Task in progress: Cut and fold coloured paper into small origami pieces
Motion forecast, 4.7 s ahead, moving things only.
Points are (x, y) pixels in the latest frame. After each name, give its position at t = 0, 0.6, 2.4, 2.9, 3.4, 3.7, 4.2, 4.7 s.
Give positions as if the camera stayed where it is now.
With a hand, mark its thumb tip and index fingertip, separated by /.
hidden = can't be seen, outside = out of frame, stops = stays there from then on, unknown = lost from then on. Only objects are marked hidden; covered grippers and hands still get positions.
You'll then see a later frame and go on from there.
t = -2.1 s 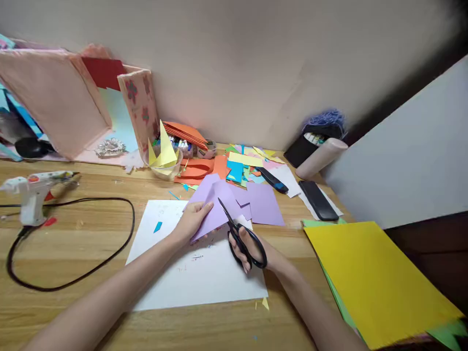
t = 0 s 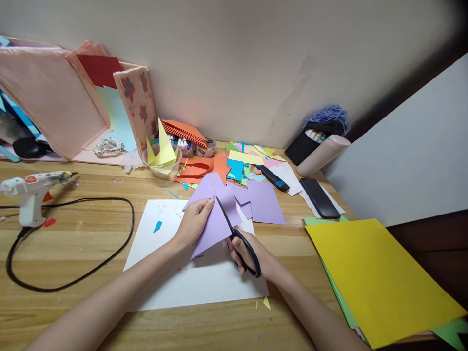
black scissors: (237, 239) (237, 237) (245, 209) (251, 205) stops
folded purple paper piece: (214, 222) (214, 225) (135, 198) stops
right hand: (233, 238)/(232, 250) (232, 240)/(233, 250) (246, 212)/(250, 217) (255, 208)/(258, 204) stops

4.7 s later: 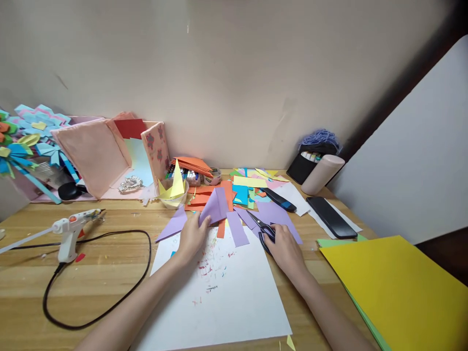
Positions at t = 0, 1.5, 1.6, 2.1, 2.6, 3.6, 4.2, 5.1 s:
black scissors: (263, 228) (258, 258) (259, 258) (258, 258) (257, 256) stops
folded purple paper piece: (216, 206) (226, 210) (225, 209) (225, 208) (231, 212) (231, 212) (233, 214) (236, 215)
left hand: (210, 218)/(207, 224) (218, 223)/(220, 225) (217, 221)/(217, 226) (217, 222)/(218, 226) (222, 226)/(223, 230) (222, 226)/(221, 234) (224, 226)/(224, 233) (227, 228)/(224, 234)
right hand: (268, 233)/(270, 229) (262, 238)/(252, 269) (261, 238)/(252, 269) (260, 239)/(251, 267) (261, 239)/(248, 269) (253, 242)/(251, 265) stops

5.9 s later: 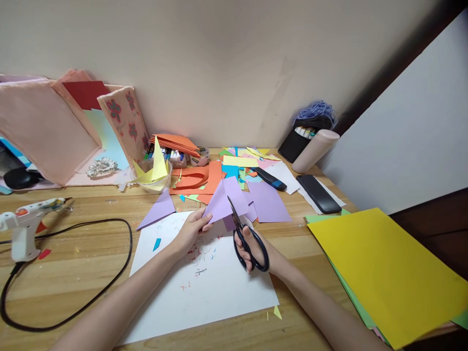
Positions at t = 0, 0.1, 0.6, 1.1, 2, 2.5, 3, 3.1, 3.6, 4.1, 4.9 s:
black scissors: (244, 236) (245, 236) (244, 235) (244, 234) (240, 248) (239, 247) (240, 247) (239, 246) (240, 247) (240, 246) (255, 206)
folded purple paper piece: (225, 200) (226, 202) (225, 202) (226, 205) (217, 225) (216, 229) (216, 230) (215, 231) (216, 232) (219, 235) (175, 212)
left hand: (216, 214)/(212, 220) (217, 215)/(212, 222) (216, 215)/(212, 222) (218, 217)/(215, 223) (213, 208)/(206, 222) (215, 208)/(207, 224) (217, 209)/(208, 226) (217, 210)/(209, 226) (218, 212)/(214, 228) (222, 214)/(219, 229) (177, 200)/(172, 200)
right hand: (245, 225)/(238, 245) (248, 224)/(238, 245) (241, 226)/(237, 244) (243, 223)/(237, 243) (241, 233)/(231, 259) (234, 240)/(233, 257) (235, 240)/(233, 258) (236, 240)/(233, 258) (238, 238)/(233, 259) (238, 236)/(233, 260) (265, 196)/(248, 214)

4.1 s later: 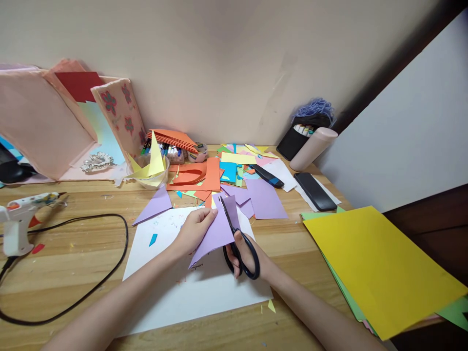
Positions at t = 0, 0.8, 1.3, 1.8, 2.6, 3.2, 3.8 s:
black scissors: (236, 242) (251, 203) (282, 193) (277, 196) (225, 234) stops
folded purple paper piece: (215, 231) (168, 209) (153, 203) stops
folded purple paper piece: (239, 195) (239, 195) (240, 195) (225, 173) (197, 191) (200, 194) (200, 193)
left hand: (218, 210)/(215, 225) (173, 196)/(169, 196) (243, 203)/(236, 189) (217, 176)/(211, 179) (187, 198)/(193, 194) (191, 201)/(194, 193) (191, 201)/(194, 194)
right hand: (234, 232)/(229, 255) (262, 193)/(245, 210) (297, 183)/(273, 198) (296, 185)/(266, 200) (227, 214)/(214, 247) (229, 216)/(219, 248) (222, 223)/(218, 247)

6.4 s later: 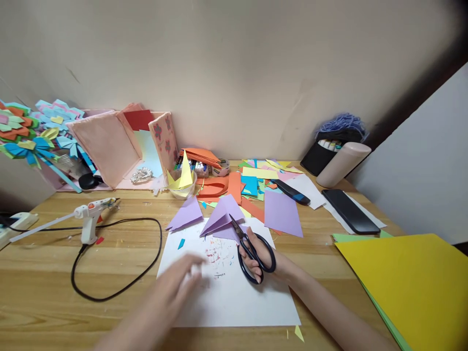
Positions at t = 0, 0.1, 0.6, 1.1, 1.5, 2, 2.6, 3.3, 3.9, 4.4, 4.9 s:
folded purple paper piece: (222, 215) (222, 215) (222, 210) (227, 208) (228, 211) (228, 211) (232, 211) (233, 214) (233, 217) (234, 219) (234, 222)
left hand: (198, 252)/(208, 248) (206, 225)/(211, 230) (225, 213)/(220, 214) (227, 212)/(225, 214) (228, 214)/(228, 215) (227, 211)/(223, 220) (225, 208)/(219, 221) (229, 210)/(223, 224) (232, 211)/(224, 226) (233, 214)/(228, 229) (233, 216)/(232, 231)
right hand: (246, 227)/(242, 255) (246, 227)/(242, 256) (248, 231)/(241, 258) (256, 228)/(244, 259) (255, 228)/(244, 258) (250, 235)/(245, 260) (250, 238)/(245, 260) (250, 239)/(246, 260) (251, 238)/(245, 259) stops

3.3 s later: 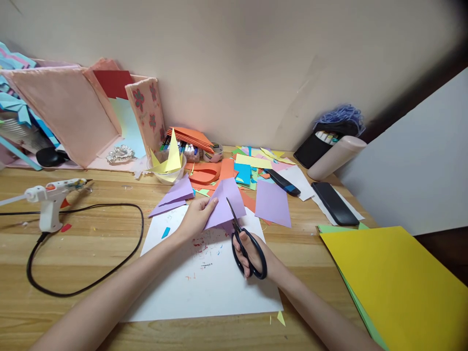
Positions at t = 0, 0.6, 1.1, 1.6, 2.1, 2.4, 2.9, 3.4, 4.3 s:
black scissors: (242, 240) (242, 240) (243, 239) (243, 238) (241, 245) (241, 246) (241, 246) (242, 245) (266, 215)
folded purple paper piece: (224, 203) (225, 206) (226, 209) (225, 212) (222, 227) (221, 227) (221, 230) (221, 233) (178, 204)
left hand: (221, 199)/(213, 213) (224, 200)/(214, 215) (225, 203)/(218, 218) (225, 205)/(222, 221) (221, 203)/(218, 217) (221, 203)/(217, 217) (223, 205)/(218, 220) (225, 208)/(223, 223) (219, 200)/(217, 201)
right hand: (241, 231)/(235, 250) (242, 229)/(234, 249) (243, 227)/(234, 246) (243, 226)/(235, 246) (244, 231)/(232, 255) (238, 234)/(232, 255) (239, 235)/(233, 256) (239, 234)/(233, 256) (271, 202)/(258, 218)

